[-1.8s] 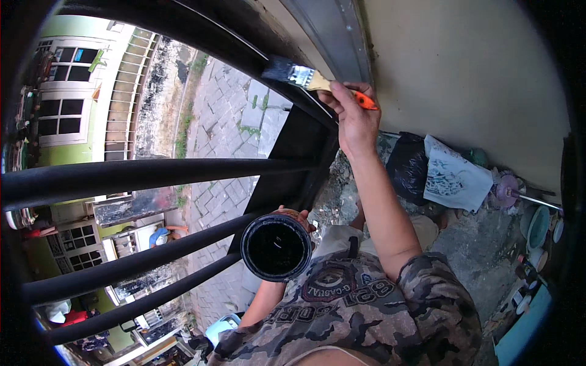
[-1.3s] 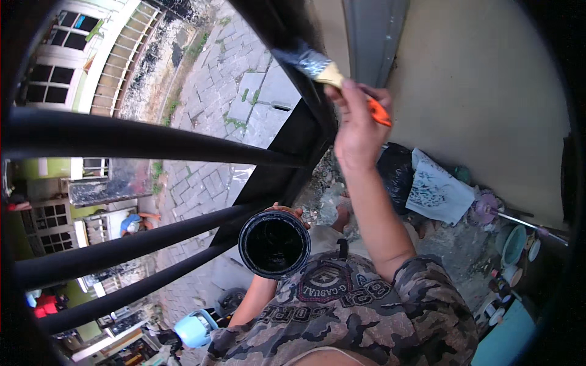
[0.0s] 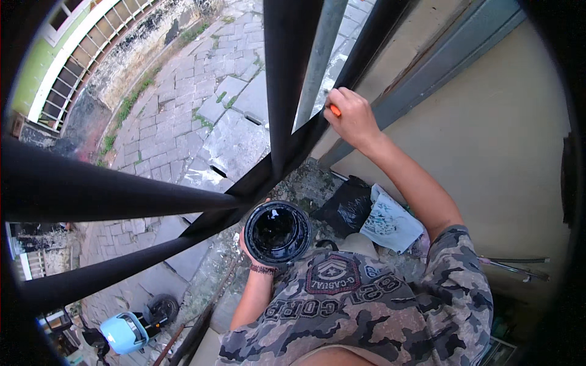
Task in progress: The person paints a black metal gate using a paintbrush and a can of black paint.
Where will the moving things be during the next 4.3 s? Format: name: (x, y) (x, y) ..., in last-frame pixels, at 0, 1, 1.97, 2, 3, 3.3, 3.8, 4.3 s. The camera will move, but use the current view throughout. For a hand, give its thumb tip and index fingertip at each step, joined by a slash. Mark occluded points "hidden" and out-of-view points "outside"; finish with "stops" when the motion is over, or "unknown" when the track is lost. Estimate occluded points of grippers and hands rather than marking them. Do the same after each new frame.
paintbrush with orange-tipped handle: (333, 109) (376, 90) (359, 194) (360, 193) hidden hidden hidden hidden
yellow can of black paint: (277, 233) (275, 214) (315, 206) (317, 206) (266, 228) (274, 231) (277, 233) (287, 230)
left hand: (254, 216)/(264, 203) (241, 212)/(266, 194) (320, 183)/(346, 188) (323, 184)/(348, 190) (260, 221)/(295, 204) (269, 222)/(302, 202) (274, 222)/(301, 205) (285, 217)/(315, 203)
right hand: (323, 110)/(327, 104) (379, 103)/(386, 103) (367, 192)/(364, 191) (368, 192)/(366, 192) unknown

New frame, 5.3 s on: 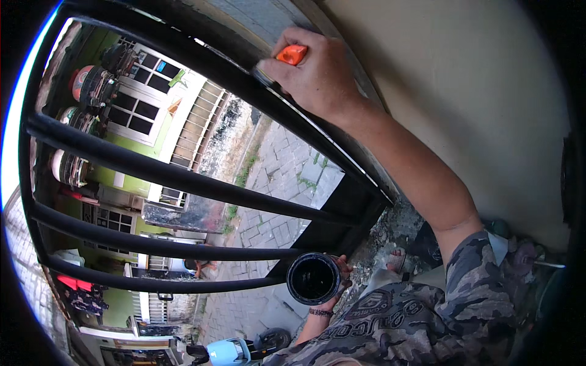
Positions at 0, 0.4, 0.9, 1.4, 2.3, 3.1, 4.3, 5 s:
paintbrush with orange-tipped handle: (275, 66) (302, 92) (314, 97) (348, 148) (438, 238) (331, 239) (356, 226) (364, 122)
yellow can of black paint: (314, 279) (314, 276) (316, 271) (318, 266) (364, 264) (353, 225) (356, 213) (343, 217)
left hand: (313, 265)/(327, 253) (313, 261)/(327, 250) (314, 257)/(329, 245) (318, 251)/(334, 239) (332, 250)/(352, 245) (315, 214)/(346, 191) (318, 212)/(337, 200) (315, 224)/(335, 211)
right hand: (257, 67)/(269, 60) (291, 91)/(304, 88) (311, 96)/(323, 103) (350, 156)/(356, 157) (443, 237)/(446, 234) (343, 255)/(333, 249) (361, 230)/(366, 221) (400, 115)/(390, 115)

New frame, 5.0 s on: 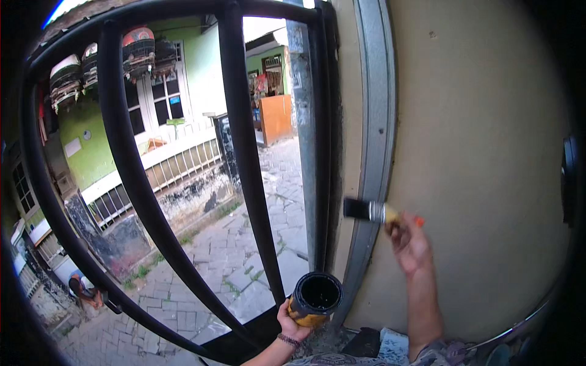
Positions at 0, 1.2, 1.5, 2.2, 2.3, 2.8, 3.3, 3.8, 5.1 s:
paintbrush with orange-tipped handle: (386, 214) outside outside outside outside (262, 8) (315, 30) (305, 26) outside
yellow can of black paint: (315, 298) (293, 316) (290, 319) (291, 321) (289, 322) (282, 326) (273, 328) (272, 329) (270, 332)
left hand: (287, 300)/(308, 293) (266, 317)/(286, 308) (262, 318)/(282, 308) (259, 326)/(277, 317) unknown
right hand: (406, 212)/(400, 213) outside outside outside outside (268, 8)/(287, 11) (312, 28)/(320, 39) (294, 23)/(303, 33) outside

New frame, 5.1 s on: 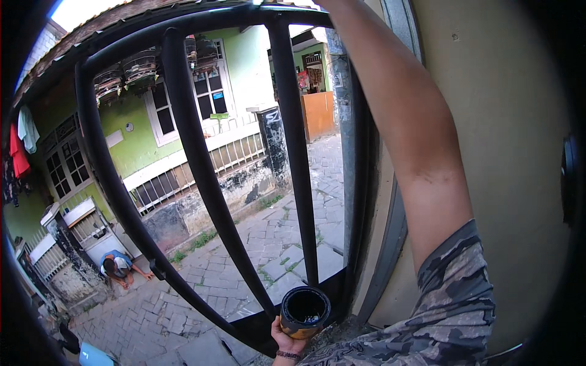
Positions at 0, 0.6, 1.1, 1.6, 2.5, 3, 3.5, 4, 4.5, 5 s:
paintbrush with orange-tipped handle: (259, 2) (213, 3) (165, 11) (220, 13) (282, 30) (195, 38) (289, 44) (238, 48) (361, 58) (338, 55)
yellow can of black paint: (304, 312) (304, 315) (303, 316) (301, 317) (294, 317) (295, 316) (297, 315) (295, 315) (292, 316) (283, 319)
left hand: (278, 316)/(297, 305) (277, 321)/(296, 311) (274, 324)/(292, 312) (272, 324)/(290, 312) (270, 322)/(287, 313) (270, 321)/(286, 312) (272, 321)/(291, 310) (270, 322)/(287, 313) (267, 322)/(291, 311) (261, 322)/(278, 313)
right hand: outside outside outside outside (278, 27)/(283, 34) (201, 46)/(209, 47) (272, 47)/(278, 51) (237, 53)/(250, 54) (359, 62)/(367, 66) (345, 57)/(351, 62)

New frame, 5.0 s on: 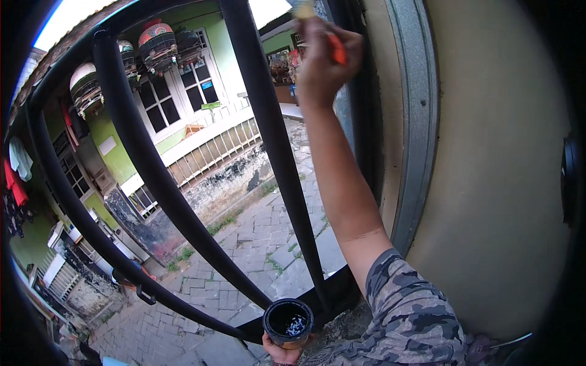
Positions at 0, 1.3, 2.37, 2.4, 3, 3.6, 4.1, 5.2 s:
paintbrush with orange-tipped handle: (309, 18) outside (399, 281) (394, 300) (372, 309) (363, 307) (404, 241) (48, 61)
yellow can of black paint: (288, 323) (300, 320) (337, 290) (343, 289) (374, 305) (368, 300) (344, 290) (324, 304)
left hand: (265, 329)/(283, 316) (274, 326)/(295, 312) (286, 290)/(313, 275) (290, 288)/(318, 274) (338, 283)/(374, 268) (328, 285)/(360, 273) (300, 292)/(329, 274) (293, 309)/(308, 303)
right hand: (318, 18)/(328, 25) outside (434, 276)/(442, 241) (423, 308)/(434, 276) (376, 325)/(374, 318) (369, 316)/(371, 311) (429, 230)/(418, 235) unknown

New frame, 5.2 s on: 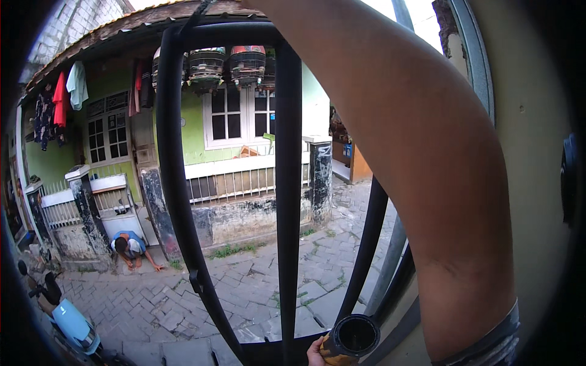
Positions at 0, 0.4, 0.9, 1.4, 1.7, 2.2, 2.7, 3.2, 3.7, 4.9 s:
paintbrush with orange-tipped handle: (202, 8) (209, 12) (189, 18) (252, 11) (306, 14) outside (202, 49) (229, 57) (304, 15) (292, 50)
yellow can of black paint: (352, 339) (344, 340) (349, 342) (346, 345) (341, 347) (337, 347) (344, 345) (341, 347) stops
left hand: (319, 339)/(338, 335) (314, 339)/(333, 333) (320, 339)/(339, 336) (317, 341)/(337, 337) (311, 344)/(329, 339) (310, 343)/(332, 339) (314, 343)/(334, 338) (312, 344)/(331, 340) stops
right hand: outside outside outside outside outside outside (198, 58)/(202, 48) (228, 55)/(235, 43) outside/(314, 0) (273, 43)/(284, 42)

